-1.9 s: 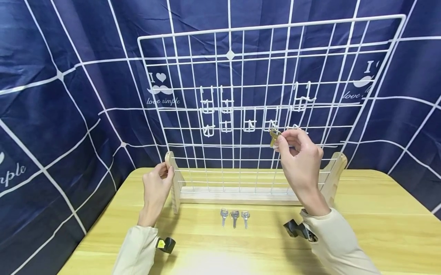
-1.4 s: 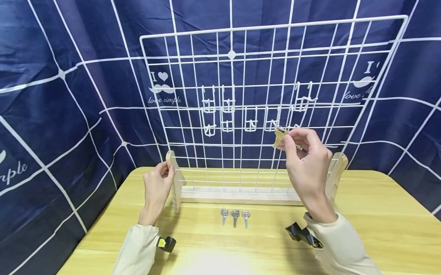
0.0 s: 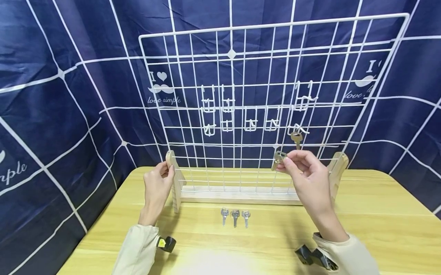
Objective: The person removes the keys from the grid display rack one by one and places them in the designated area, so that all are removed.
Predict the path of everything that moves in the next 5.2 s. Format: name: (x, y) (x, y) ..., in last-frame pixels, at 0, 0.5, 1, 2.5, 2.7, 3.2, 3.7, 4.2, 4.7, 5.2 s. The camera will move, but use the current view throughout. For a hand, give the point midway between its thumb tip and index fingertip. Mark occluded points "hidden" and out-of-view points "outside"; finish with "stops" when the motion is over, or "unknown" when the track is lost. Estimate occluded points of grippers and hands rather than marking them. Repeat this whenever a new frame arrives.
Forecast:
small metal key: (278, 158) (272, 174) (271, 182) (265, 202) (265, 207) (261, 216) (258, 218) stops
right hand: (293, 160) (285, 173) (284, 181) (276, 202) (276, 207) (271, 215) (268, 216) stops

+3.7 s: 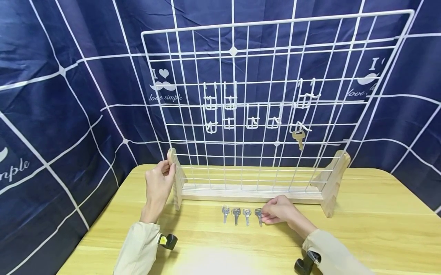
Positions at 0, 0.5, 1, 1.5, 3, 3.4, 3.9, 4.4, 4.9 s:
right hand: (269, 214) (268, 214) (268, 214) (268, 213) (290, 188) (314, 152) (313, 137) (311, 137) (309, 137)

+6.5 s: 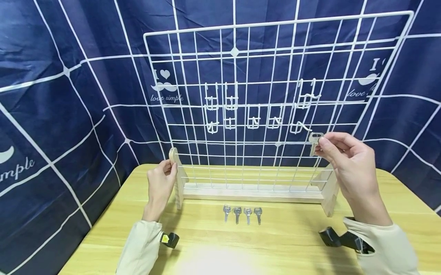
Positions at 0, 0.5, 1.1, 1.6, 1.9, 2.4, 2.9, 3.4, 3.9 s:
small metal key: (314, 142) (310, 154) (290, 183) (286, 194) (285, 198) (282, 204) (280, 206) stops
right hand: (329, 140) (324, 151) (302, 180) (296, 192) (294, 197) (292, 203) (290, 205) stops

